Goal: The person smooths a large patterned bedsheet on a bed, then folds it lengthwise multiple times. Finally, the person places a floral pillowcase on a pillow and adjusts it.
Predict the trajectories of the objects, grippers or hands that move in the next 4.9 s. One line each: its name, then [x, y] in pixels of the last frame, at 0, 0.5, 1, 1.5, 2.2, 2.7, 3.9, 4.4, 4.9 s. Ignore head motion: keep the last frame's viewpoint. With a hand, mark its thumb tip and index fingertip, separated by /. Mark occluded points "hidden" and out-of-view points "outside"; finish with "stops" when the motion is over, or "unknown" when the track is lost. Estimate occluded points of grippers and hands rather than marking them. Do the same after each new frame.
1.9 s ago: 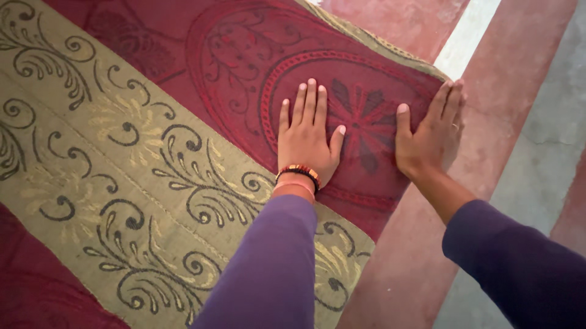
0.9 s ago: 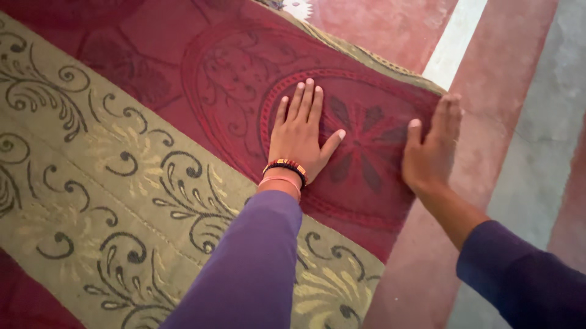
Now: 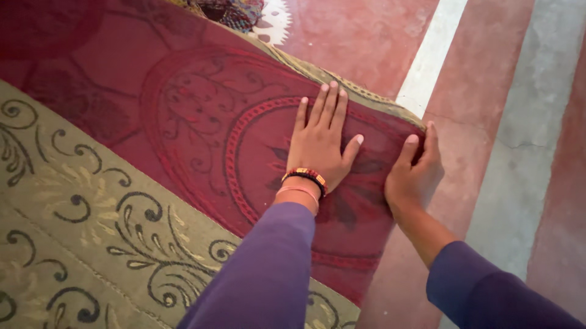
maroon and olive patterned bedsheet: [179, 178] [178, 186] [187, 192] [191, 188] [203, 183] [212, 178] [177, 184] [144, 170] [139, 163]
left hand: [359, 138]/[341, 90] [356, 136]/[340, 89] [342, 122]/[341, 90] [417, 171]/[408, 97] [415, 166]/[420, 97] [414, 171]/[410, 112] [303, 103]/[245, 53] [278, 130]/[198, 77] [279, 131]/[197, 76]
right hand: [413, 136]/[430, 122] [420, 136]/[428, 128] [434, 145]/[432, 148] [416, 111]/[410, 131] [408, 108]/[400, 116] [415, 113]/[408, 114] [349, 119]/[342, 100] [314, 111]/[317, 60] [327, 80]/[340, 79]

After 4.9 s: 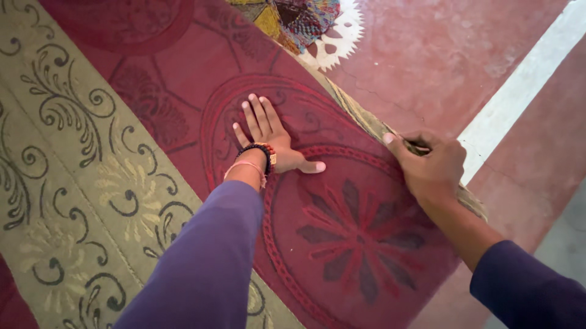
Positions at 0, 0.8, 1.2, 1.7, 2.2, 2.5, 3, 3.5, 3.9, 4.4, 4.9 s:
maroon and olive patterned bedsheet: [188, 174] [174, 181] [180, 187] [184, 192] [175, 181] [167, 172] [144, 156] [138, 132] [142, 126] [132, 123] [138, 139]
left hand: [324, 171]/[260, 97] [308, 158]/[234, 94] [309, 158]/[235, 92] [309, 157]/[234, 92] [308, 157]/[234, 92] [300, 159]/[237, 94] [265, 113]/[222, 76] [226, 81]/[192, 59] [222, 59]/[188, 31] [221, 52]/[186, 22] [222, 52]/[186, 22]
right hand: [389, 135]/[402, 135] [401, 124]/[407, 131] [403, 123]/[404, 132] [402, 124]/[400, 128] [388, 98]/[393, 104] [277, 117]/[272, 93] [316, 89]/[329, 52] [242, 89]/[228, 51] [235, 52]/[242, 9] [234, 43]/[262, 32] [236, 46]/[264, 37]

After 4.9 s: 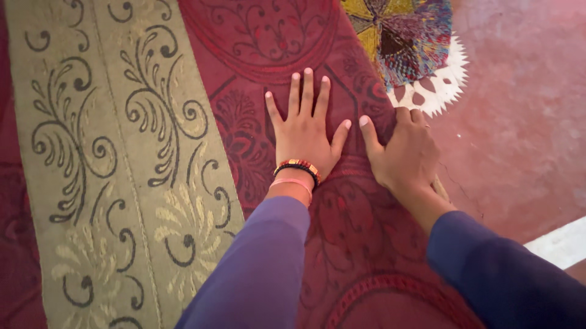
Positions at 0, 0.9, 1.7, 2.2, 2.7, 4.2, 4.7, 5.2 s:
maroon and olive patterned bedsheet: [215, 174] [218, 179] [207, 169] [195, 172] [185, 170] [143, 238] [135, 246] [146, 231]
left hand: [347, 122]/[324, 75] [364, 120]/[322, 83] [320, 119]/[296, 77] [259, 125]/[240, 95] [261, 126]/[241, 96] [162, 203]/[119, 176] stops
right hand: [365, 121]/[397, 119] [376, 105]/[403, 104] [373, 104]/[395, 79] [287, 181]/[289, 124] [313, 118]/[328, 66] [216, 179]/[212, 130] [196, 161]/[211, 105] [242, 147]/[247, 96]

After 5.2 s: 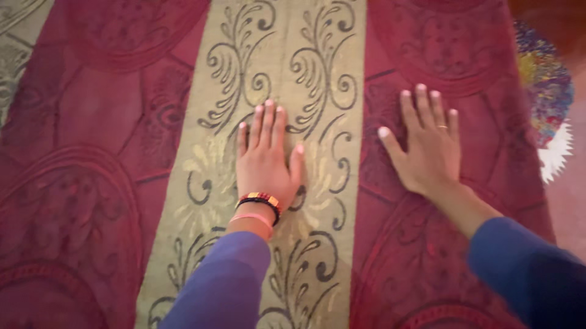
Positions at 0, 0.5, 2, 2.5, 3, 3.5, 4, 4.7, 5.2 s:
maroon and olive patterned bedsheet: [270, 164] [290, 140] [312, 143] [299, 137] [297, 134] [302, 142] [344, 128] [353, 114] [352, 121]
left hand: [298, 147]/[278, 106] [400, 104]/[370, 55] [435, 103]/[400, 60] [435, 102]/[401, 58] [434, 102]/[400, 58] [432, 102]/[402, 59] [415, 104]/[397, 62] [450, 68]/[404, 37] [443, 68]/[403, 35]
right hand: [382, 130]/[407, 89] [439, 124]/[475, 84] [495, 105]/[530, 85] [501, 84]/[526, 121] [501, 88]/[518, 119] [502, 86]/[527, 95] [457, 135]/[464, 90] [482, 44]/[499, 4] [450, 66]/[450, 27]

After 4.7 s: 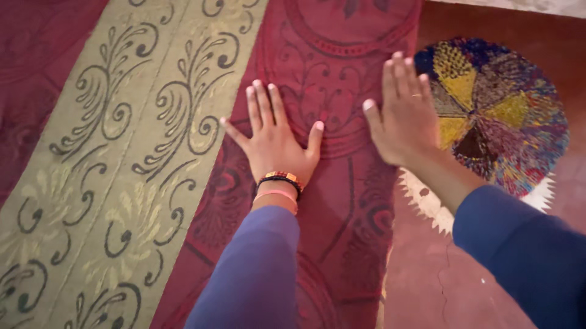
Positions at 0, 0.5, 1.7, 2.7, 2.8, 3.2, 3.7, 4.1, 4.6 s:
maroon and olive patterned bedsheet: [201, 160] [190, 170] [192, 166] [189, 154] [191, 153] [192, 146] [196, 134] [201, 123] [216, 84]
left hand: [319, 124]/[268, 84] [314, 123]/[268, 81] [322, 123]/[313, 75] [322, 119]/[310, 75] [309, 113]/[280, 72] [284, 98]/[250, 66] [300, 91]/[274, 55] [299, 72]/[281, 33] [318, 28]/outside
right hand: [369, 100]/[393, 57] [316, 122]/[324, 80] [354, 92]/[384, 50] [344, 91]/[362, 47] [319, 105]/[321, 62] [309, 108]/[305, 64] [367, 61]/[397, 11] [315, 61]/[312, 19] outside

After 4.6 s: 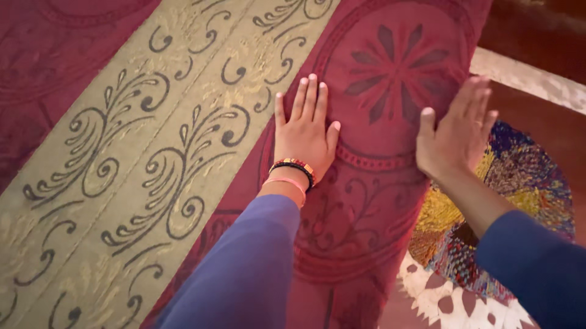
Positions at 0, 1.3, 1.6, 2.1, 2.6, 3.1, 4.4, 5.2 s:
maroon and olive patterned bedsheet: [215, 155] [228, 121] [247, 100] [273, 74] [280, 75] [282, 80] [288, 64] [306, 25]
left hand: [336, 124]/[321, 83] [349, 101]/[336, 61] [368, 76]/[344, 38] [409, 39]/[398, 1] [412, 34]/outside [414, 35]/outside [444, 29]/outside [421, 15]/outside
right hand: [425, 107]/[472, 71] [413, 70]/[470, 43] [425, 50]/[483, 31] [448, 24]/[493, 15] [452, 19]/[489, 15] [453, 19]/[485, 17] [451, 21]/[451, 41] [433, 4]/outside

